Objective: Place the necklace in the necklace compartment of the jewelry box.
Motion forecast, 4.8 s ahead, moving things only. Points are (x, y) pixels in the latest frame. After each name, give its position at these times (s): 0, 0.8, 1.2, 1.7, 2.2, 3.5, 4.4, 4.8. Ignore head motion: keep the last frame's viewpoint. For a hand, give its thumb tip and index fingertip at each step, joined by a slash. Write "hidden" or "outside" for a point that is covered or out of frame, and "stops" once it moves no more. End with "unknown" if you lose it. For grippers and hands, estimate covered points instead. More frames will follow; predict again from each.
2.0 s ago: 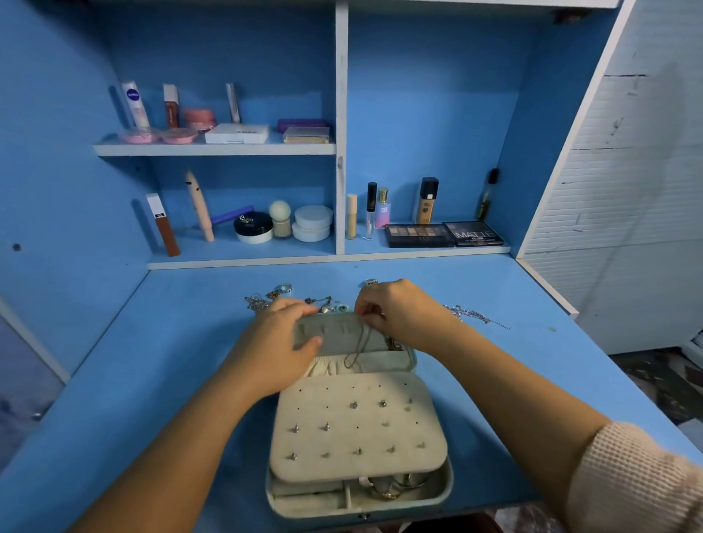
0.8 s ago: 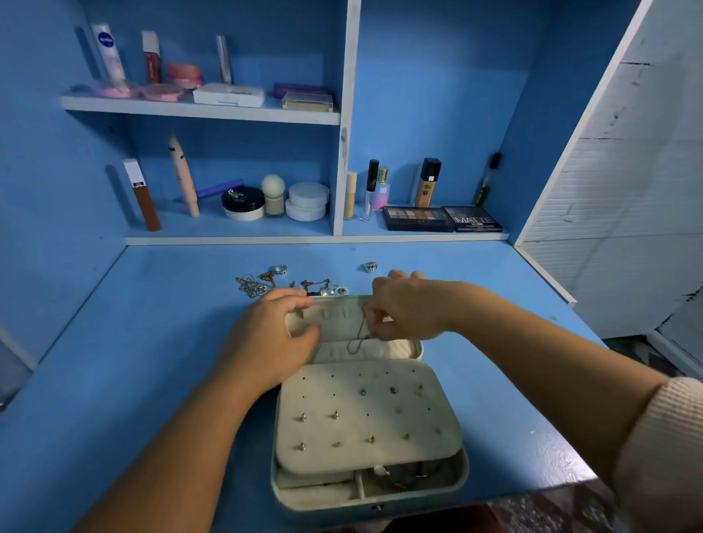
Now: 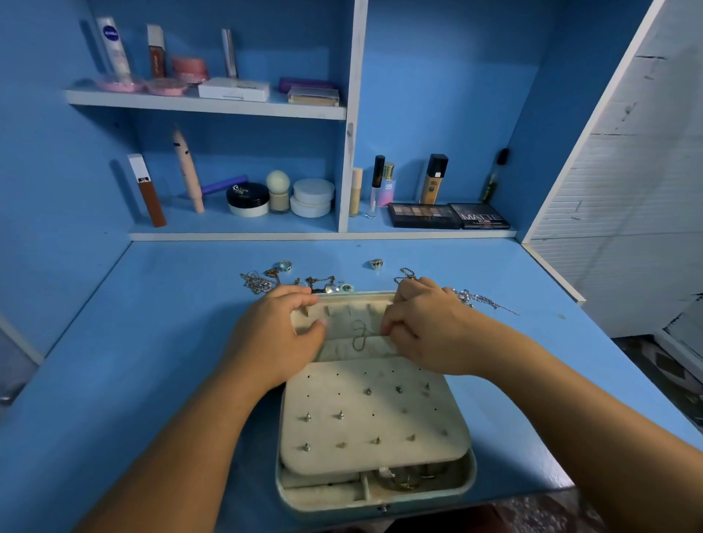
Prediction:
thin chain necklace: (359, 335) (359, 336) (360, 335) (359, 338) (365, 323) (369, 317) (365, 321) (371, 322)
right hand: (389, 320)/(378, 333) (372, 321)/(380, 320) (369, 324)/(366, 322) (366, 331)/(387, 319) (381, 298)/(395, 301) (374, 310)/(379, 305) (366, 329)/(380, 307) (392, 324)/(364, 335)

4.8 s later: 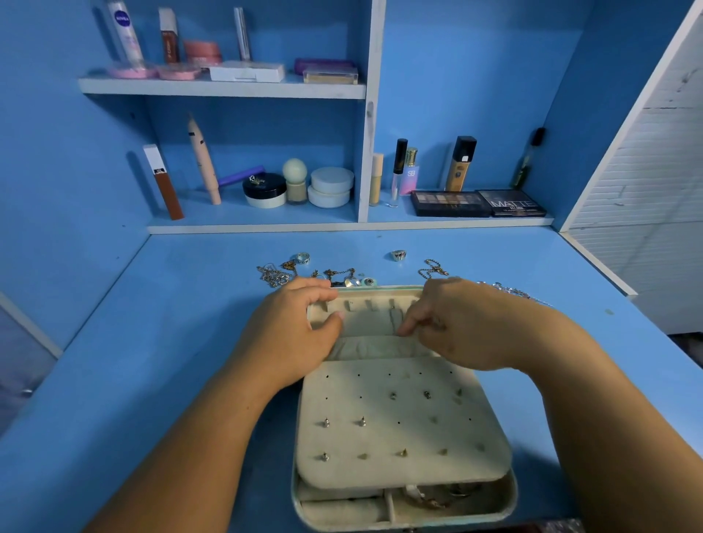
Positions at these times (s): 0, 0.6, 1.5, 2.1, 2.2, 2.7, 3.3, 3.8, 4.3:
dark twisted chain necklace: (433, 268) (433, 268) (433, 268) (432, 270) (432, 269) (427, 268) (393, 293) (394, 253) (391, 302)
left hand: (340, 309)/(340, 288) (334, 308)/(338, 288) (321, 292)/(333, 269) (320, 307)/(331, 291) (320, 307)/(330, 291) (323, 302)/(331, 291) (402, 295)/(403, 278) (411, 299)/(413, 284) (375, 313)/(374, 310)
right hand: (417, 320)/(387, 332) (435, 294)/(414, 300) (460, 257)/(448, 267) (441, 258)/(452, 265) (443, 255)/(449, 263) (433, 202)/(430, 221) (404, 244)/(409, 260) (403, 234)/(408, 250) (412, 276)/(419, 286)

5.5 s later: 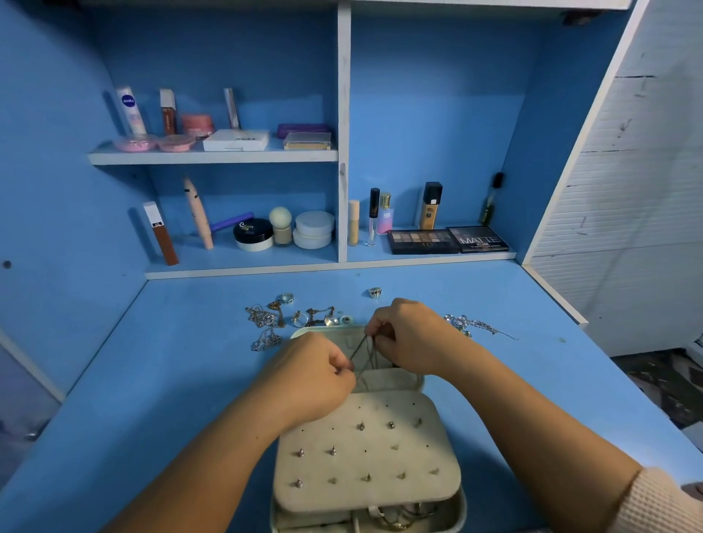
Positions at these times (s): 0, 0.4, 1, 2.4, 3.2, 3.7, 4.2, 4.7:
silver chain necklace: (472, 323) (472, 323) (472, 323) (472, 323) (464, 321) (462, 298) (419, 283) (348, 275)
left hand: (348, 365)/(357, 369) (354, 369)/(364, 377) (363, 348)/(370, 337) (300, 362)/(314, 334) (314, 362)/(313, 329) (324, 366)/(313, 325) (333, 379)/(330, 340) (334, 318)/(350, 329)
right hand: (378, 336)/(365, 334) (380, 335)/(375, 336) (379, 372)/(381, 369) (371, 377)/(369, 373) (483, 314)/(486, 321) (479, 223)/(473, 238) (406, 182)/(392, 179) (373, 181)/(374, 169)

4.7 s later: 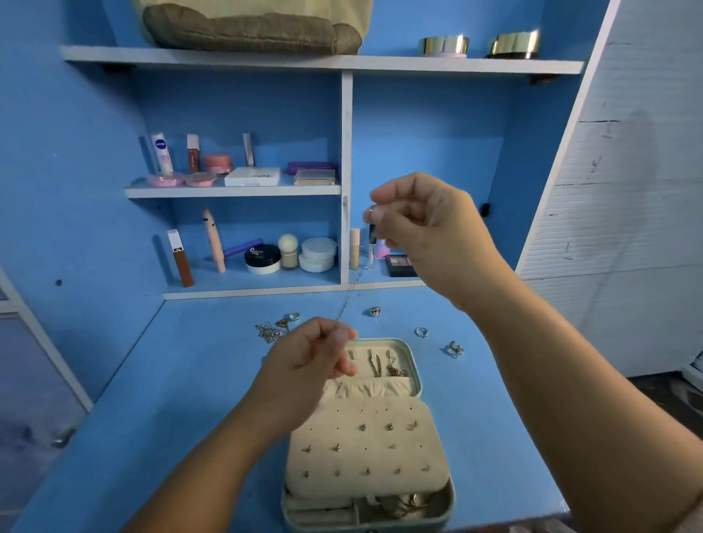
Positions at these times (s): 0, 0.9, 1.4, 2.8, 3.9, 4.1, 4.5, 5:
silver chain necklace: (354, 284) (342, 307) (344, 324) (357, 338) (356, 331) (358, 336) (358, 350) (356, 354)
left hand: (339, 328)/(353, 337) (333, 300)/(353, 308) (333, 327)/(341, 320) (352, 362)/(351, 350) (363, 352)/(366, 354) (359, 360)/(353, 368) (364, 368)/(355, 377) (376, 375)/(357, 364)
right hand: (372, 213)/(373, 204) (331, 330)/(326, 324) (345, 294)/(341, 304) (354, 309)/(353, 317) (351, 311)/(349, 318) (362, 310)/(366, 318) (356, 326)/(359, 332) (351, 328)/(353, 333)

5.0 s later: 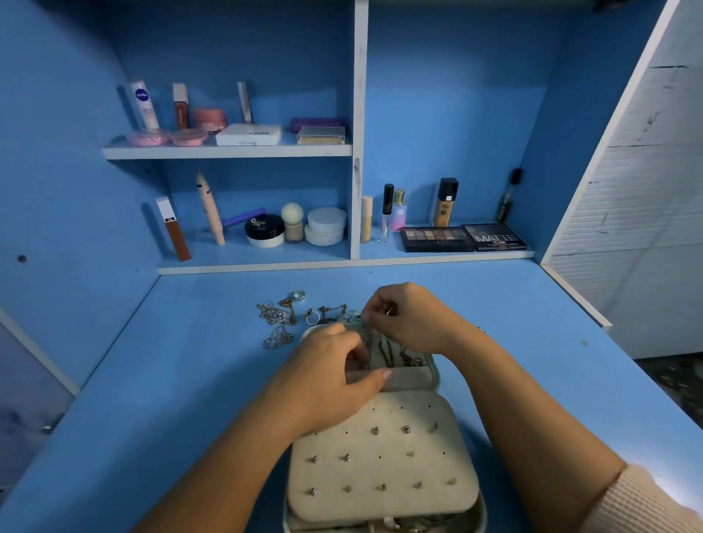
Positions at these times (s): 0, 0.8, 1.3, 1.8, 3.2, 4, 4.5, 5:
left hand: (391, 368)/(369, 353) (390, 369)/(357, 370) (368, 340)/(362, 332) (355, 326)/(344, 332) (364, 362)/(350, 360) (328, 377)/(331, 335) (326, 408)/(339, 360) (327, 408)/(338, 361)
right hand: (363, 312)/(364, 317) (364, 318)/(366, 322) (360, 325)/(361, 332) (367, 324)/(368, 317) (389, 370)/(370, 358) (376, 300)/(366, 300) (337, 298)/(351, 298) (335, 304)/(358, 302)

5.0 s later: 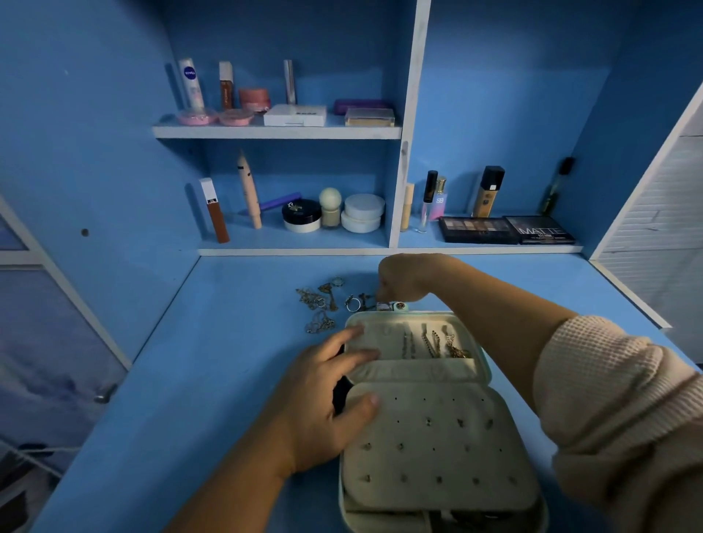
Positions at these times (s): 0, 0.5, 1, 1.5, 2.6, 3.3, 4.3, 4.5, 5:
dark beaded chain necklace: (373, 300) (400, 274) (395, 305) (396, 317) (391, 332) (388, 339) (396, 346) stops
left hand: (378, 395)/(385, 348) (379, 397)/(381, 354) (388, 310)/(393, 307) (384, 336)/(386, 325) (419, 364)/(389, 351) (425, 370)/(378, 342) (408, 358)/(385, 341) (403, 361)/(383, 335) (401, 356)/(381, 342)
right hand: (376, 292)/(400, 290) (388, 229)/(382, 228) (377, 263)/(370, 251) (393, 278)/(388, 273) (385, 302)/(381, 295) (397, 303)/(394, 304) (401, 316)/(395, 316) stops

